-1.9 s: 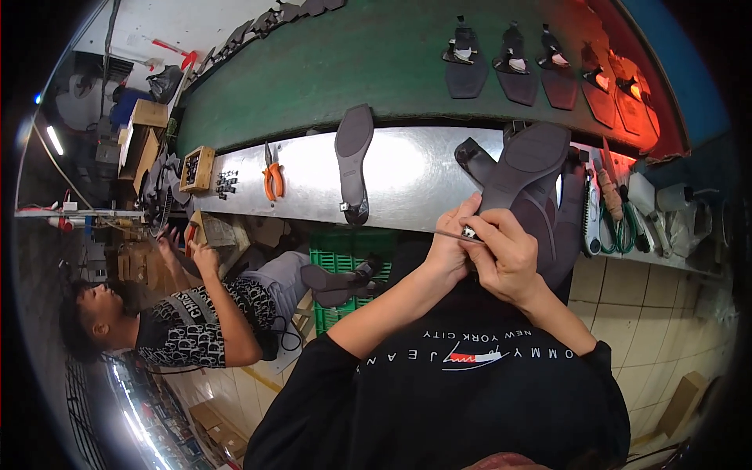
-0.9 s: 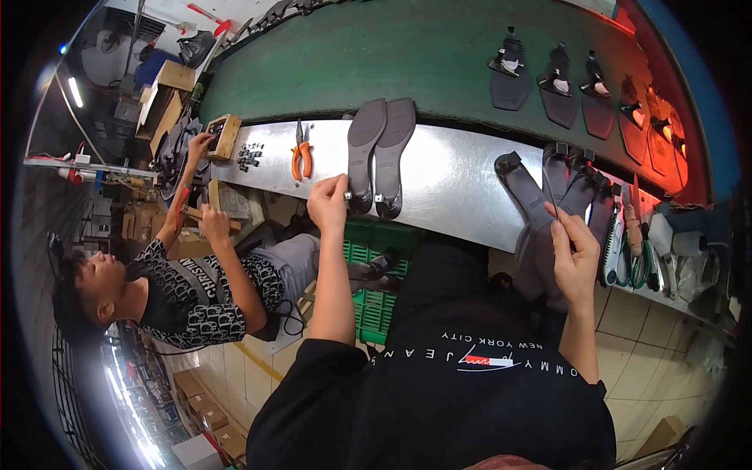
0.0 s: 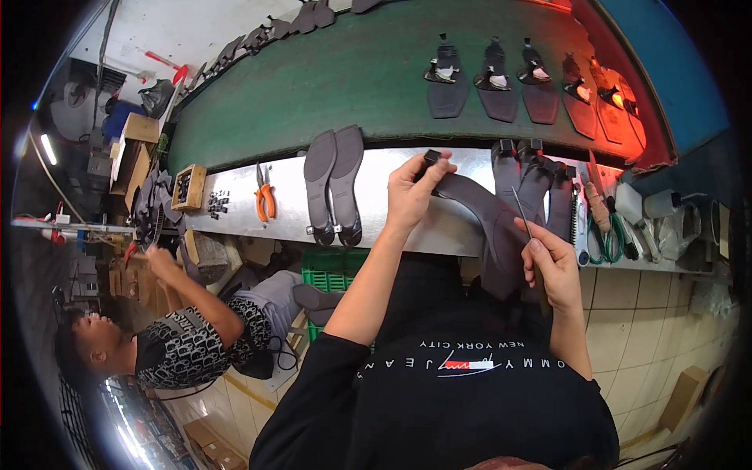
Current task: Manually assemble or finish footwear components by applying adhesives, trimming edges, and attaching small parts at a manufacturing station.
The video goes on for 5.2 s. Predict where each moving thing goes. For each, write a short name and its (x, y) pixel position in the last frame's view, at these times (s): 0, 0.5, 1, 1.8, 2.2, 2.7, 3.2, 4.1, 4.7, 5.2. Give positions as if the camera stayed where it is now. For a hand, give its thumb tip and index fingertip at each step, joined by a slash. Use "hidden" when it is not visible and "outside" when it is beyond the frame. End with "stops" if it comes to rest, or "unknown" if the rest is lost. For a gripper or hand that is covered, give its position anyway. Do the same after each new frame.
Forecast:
thin trimming knife with wooden handle: (529, 233) (497, 227) (475, 252) (486, 252) (553, 185) (551, 146) (524, 186) (477, 250) (489, 243) (521, 134)
dark heeled shoe sole: (488, 217) (450, 281) (465, 308) (460, 315) (463, 255) (295, 180) (293, 162) stops
dark heeled shoe sole: (531, 200) (531, 200) (531, 200) (531, 200) (531, 200) (517, 231) (480, 238) (456, 285) (457, 289) (353, 236)
dark heeled shoe sole: (506, 176) (506, 176) (506, 176) (506, 176) (506, 176) (506, 176) (506, 176) (506, 176) (506, 176) (506, 223)
left hand: (442, 161)/(450, 158) (414, 175)/(456, 183) (425, 183)/(491, 219) (441, 199)/(495, 239) (399, 176)/(404, 161) (295, 223)/(282, 216) (498, 265)/(496, 162) (480, 270)/(478, 247) (482, 270)/(481, 261) (292, 158)/(293, 143)
right hand: (531, 241)/(518, 222) (499, 235)/(490, 198) (480, 259)/(475, 209) (493, 257)/(478, 226) (557, 206)/(544, 180) (545, 166)/(554, 145) (494, 207)/(500, 191) (484, 260)/(476, 220) (495, 254)/(481, 225) (511, 160)/(518, 124)

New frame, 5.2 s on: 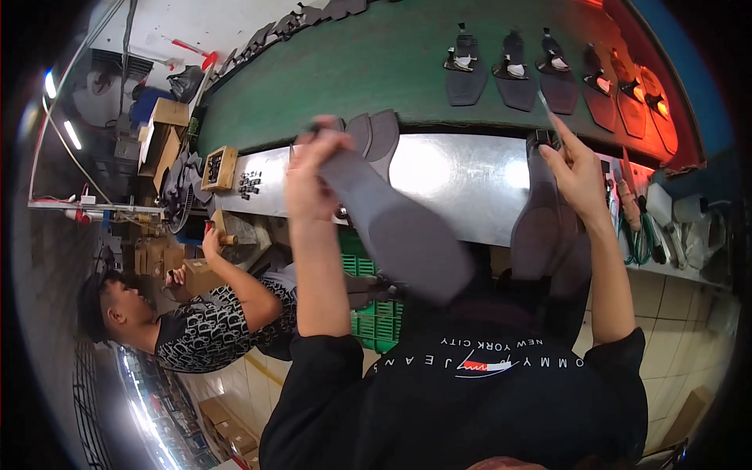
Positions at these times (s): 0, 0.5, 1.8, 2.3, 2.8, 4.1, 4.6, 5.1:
thin trimming knife with wooden handle: (556, 125) (545, 117) (502, 252) (509, 261) (540, 247) (504, 286) (500, 289) (503, 280)
dark heeled shoe sole: (388, 217) (338, 153) (338, 153) (338, 153) (338, 153) hidden hidden hidden
dark heeled shoe sole: (541, 211) (521, 204) (497, 270) (504, 272) (491, 274) (491, 308) stops
left hand: (329, 137)/(330, 123) (312, 184)/(294, 175) (496, 283)/(496, 266) (497, 298)/(495, 280) (487, 301)/(510, 251) (493, 332)/(513, 286) (490, 335)/(501, 307) (490, 329)/(510, 292)
right hand: (546, 150)/(553, 114) (526, 149)/(531, 134) (508, 263)/(498, 228) (516, 270)/(501, 245) (542, 253)/(526, 236) (507, 300)/(498, 269) (506, 302)/(496, 274) (508, 293)/(496, 269)

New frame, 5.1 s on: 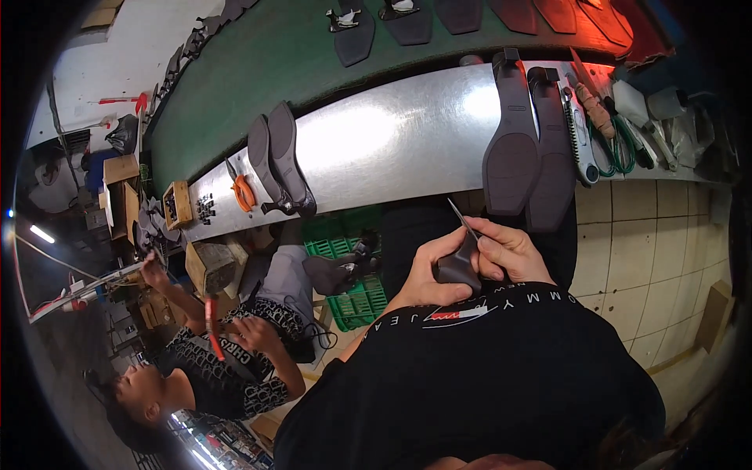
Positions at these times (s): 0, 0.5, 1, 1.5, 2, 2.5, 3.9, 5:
thin trimming knife with wooden handle: (470, 229) (481, 211) (510, 160) (502, 102) (514, 108) (513, 96) (518, 121) (518, 121)
dark heeled shoe sole: (458, 266) (448, 255) (234, 138) (259, 152) stops
dark flexible outsole: (353, 34) (353, 34) (353, 34) (353, 34) (357, 28) (434, 80) (475, 208) (476, 207)
black heel with white patch: (343, 19) (343, 19) (343, 19) (343, 19) (355, 27) (413, 72) (424, 206) (416, 197)
left hand: (466, 290)/(482, 240) (437, 219)/(461, 218) (232, 189)/(228, 196) (317, 32)/(288, 27) (360, 35)/(347, 29) (406, 90)/(396, 65) (422, 218)/(415, 187) (418, 215)/(412, 186)
right hand: (480, 243)/(459, 219) (486, 209)/(456, 196) (502, 151)/(485, 127) (505, 110)/(497, 94) (519, 113)/(514, 88) (518, 102)/(510, 81) (480, 230)/(466, 193) (472, 226)/(446, 180)

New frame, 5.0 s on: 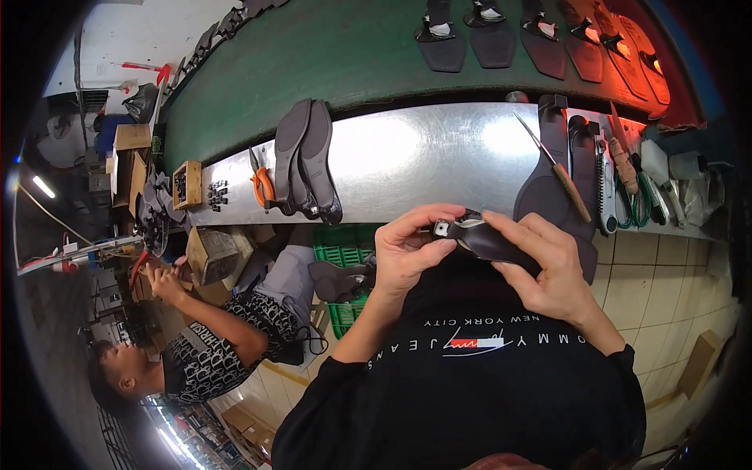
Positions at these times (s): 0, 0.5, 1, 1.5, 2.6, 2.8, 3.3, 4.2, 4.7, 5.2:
dark flexible outsole: (511, 247) (530, 247) (530, 249) (530, 252) (532, 239) (517, 246) (514, 247) (523, 249) (513, 255) (483, 251)
black heel with white patch: (456, 228) (459, 230) (451, 236) (453, 249) (468, 231) (462, 231) (464, 229) (464, 257) (456, 262) (433, 252)
left hand: (451, 245)/(451, 216) (453, 246)/(456, 216) (443, 249)/(448, 227) (441, 258)/(454, 233) (457, 245)/(470, 205) (455, 242)/(464, 204) (459, 236)/(468, 201) (466, 242)/(480, 233) (465, 249)/(469, 243) (448, 249)/(447, 238)
right hand: (504, 264)/(490, 218) (503, 267)/(474, 236) (500, 270)/(496, 222) (496, 270)/(489, 235) (496, 255)/(488, 241) (492, 273)/(485, 249) (489, 266)/(491, 248) (495, 255)/(509, 249) (490, 259)/(494, 245) (484, 250)/(490, 241)

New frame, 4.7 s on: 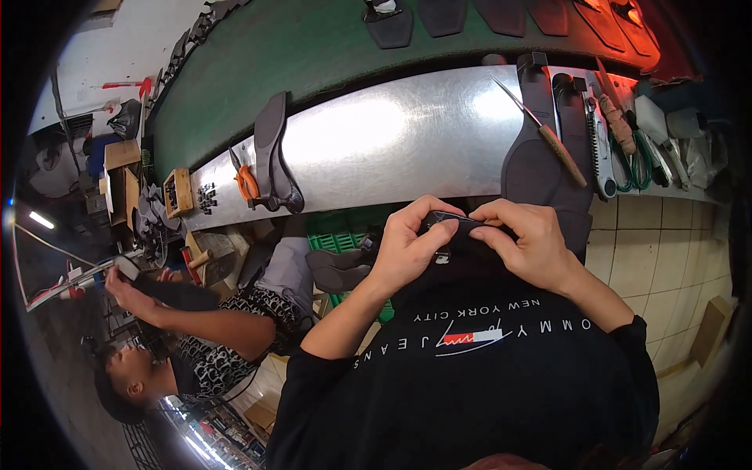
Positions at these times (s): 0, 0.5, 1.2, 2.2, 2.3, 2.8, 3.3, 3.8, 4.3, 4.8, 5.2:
thin trimming knife with wooden handle: (543, 130) (543, 130) (543, 130) (450, 215) (464, 208) (421, 247) (426, 220) (421, 176) (425, 161) (543, 101) (527, 118)
dark flexible outsole: (505, 227) (469, 225) (439, 118) (511, 133) (505, 128) (491, 115) (444, 83) (462, 118) (439, 106) (290, 139) (291, 138)
black heel with white patch: (443, 239) (414, 231) (413, 197) (421, 205) (416, 206) (406, 194) (416, 208) (437, 186) (449, 172) (301, 192) (301, 192)
left hand: (452, 223)/(456, 217) (430, 226)/(428, 214) (395, 167)/(412, 165) (363, 168)/(427, 183) (350, 173)/(421, 184) (340, 165)/(400, 178) (364, 139)/(414, 148) (421, 163)/(440, 159) (423, 159)/(424, 141) (286, 175)/(259, 168) (355, 23)/(333, 17)
right hand: (479, 232)/(482, 218) (467, 224)/(474, 213) (506, 185)/(485, 156) (467, 214)/(450, 187) (486, 197)/(460, 195) (462, 232)/(448, 229) (454, 226)/(453, 222) (433, 212)/(422, 155) (438, 187)/(427, 150) (554, 125)/(539, 103) (529, 125)/(513, 115)

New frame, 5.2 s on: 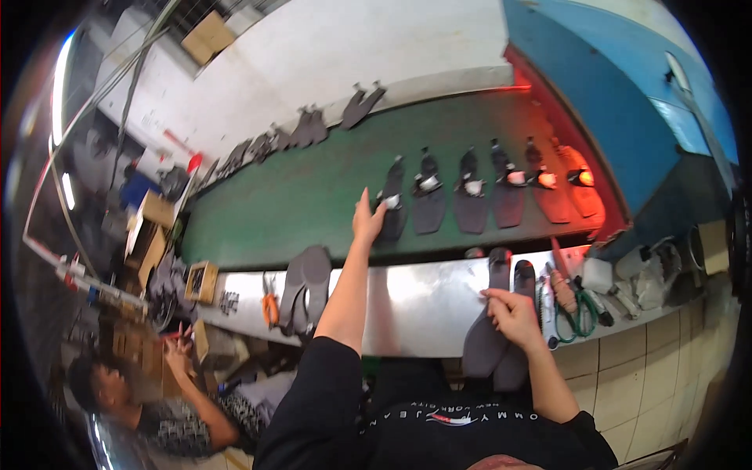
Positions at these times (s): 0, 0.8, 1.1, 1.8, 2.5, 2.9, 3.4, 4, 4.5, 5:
thin trimming knife with wooden handle: (489, 297) (476, 290) (481, 289) (500, 279) hidden hidden (448, 301) stops
dark flexible outsole: (391, 209) (397, 226) (398, 227) (393, 270) (365, 317) (395, 318) (366, 349) (388, 345) (363, 351) (366, 352)
black heel with white patch: (388, 202) (391, 234) (389, 230) (370, 273) (341, 319) (341, 331) (352, 365) (338, 347) (315, 343) (319, 339)
left hand: (380, 203)/(366, 192) (392, 234)/(378, 226) (389, 230)/(378, 222) (386, 278)/(381, 264) (373, 338)/(371, 319) (374, 353)/(373, 337) (381, 377)/(388, 361) (369, 361)/(377, 340) (356, 355)/(356, 332) (361, 356)/(359, 331)
right hand: (492, 301)/(482, 294) (483, 297)/(478, 291) (483, 292)/(478, 284) (505, 285)/(503, 270) (469, 282)/(471, 279) (415, 293)/(412, 280) (380, 362)/(398, 337) (402, 364)/(422, 331) (395, 373)/(389, 336) (399, 372)/(390, 339)

